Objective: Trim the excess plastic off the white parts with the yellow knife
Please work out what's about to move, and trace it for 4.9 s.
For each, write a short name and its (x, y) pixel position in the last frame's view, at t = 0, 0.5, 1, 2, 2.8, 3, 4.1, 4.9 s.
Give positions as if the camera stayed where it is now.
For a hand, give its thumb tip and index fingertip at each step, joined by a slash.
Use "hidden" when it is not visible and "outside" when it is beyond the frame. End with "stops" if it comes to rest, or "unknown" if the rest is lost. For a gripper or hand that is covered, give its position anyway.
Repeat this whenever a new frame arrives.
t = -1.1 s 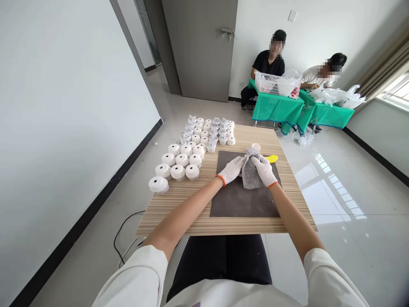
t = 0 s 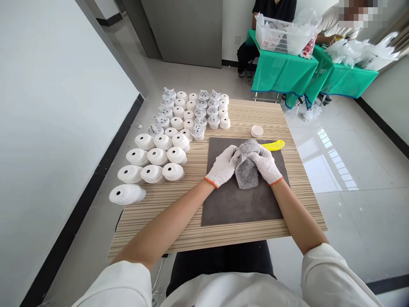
left hand: (241, 151)/(238, 158) (238, 150)/(237, 155) (236, 149)/(240, 147) (236, 147)/(235, 142) stops
right hand: (250, 151)/(248, 151) (248, 153)/(246, 150) (246, 155)/(245, 152) (244, 154)/(242, 153) (240, 154)/(242, 155) stops

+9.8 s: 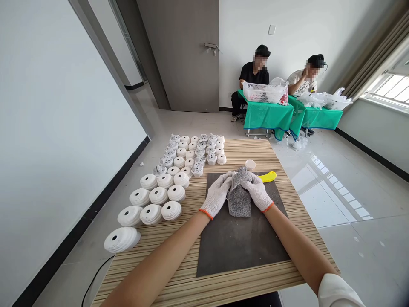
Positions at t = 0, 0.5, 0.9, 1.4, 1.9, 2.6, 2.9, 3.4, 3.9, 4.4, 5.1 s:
left hand: (234, 178)/(234, 173) (235, 186)/(235, 180) (235, 181)/(231, 173) (237, 181)/(232, 174) (238, 187)/(237, 182) (230, 180)/(233, 177) (232, 182)/(234, 176) (229, 184)/(233, 180) (235, 181)/(233, 174) (233, 181)/(230, 173) (235, 182)/(234, 174)
right hand: (242, 181)/(242, 180) (241, 183)/(244, 183) (245, 179)/(245, 180) (240, 185)/(244, 184) (243, 181)/(246, 183) (244, 182)/(244, 182) (242, 183)/(245, 183) (239, 180)/(244, 182) (239, 181)/(243, 180) (238, 181)/(240, 171) (239, 184)/(240, 179)

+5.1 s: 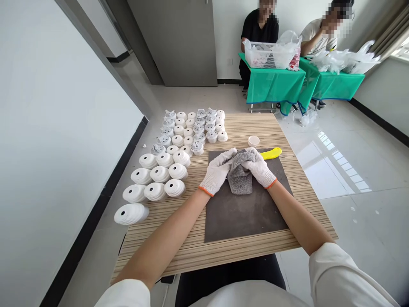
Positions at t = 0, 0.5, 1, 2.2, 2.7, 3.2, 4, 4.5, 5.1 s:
left hand: (237, 159)/(236, 151) (234, 157)/(235, 151) (232, 156)/(234, 150) (234, 155)/(235, 150) (236, 159)/(235, 151) (232, 155)/(235, 151) (236, 163)/(237, 160) (233, 161)/(236, 157) (232, 160)/(234, 153)

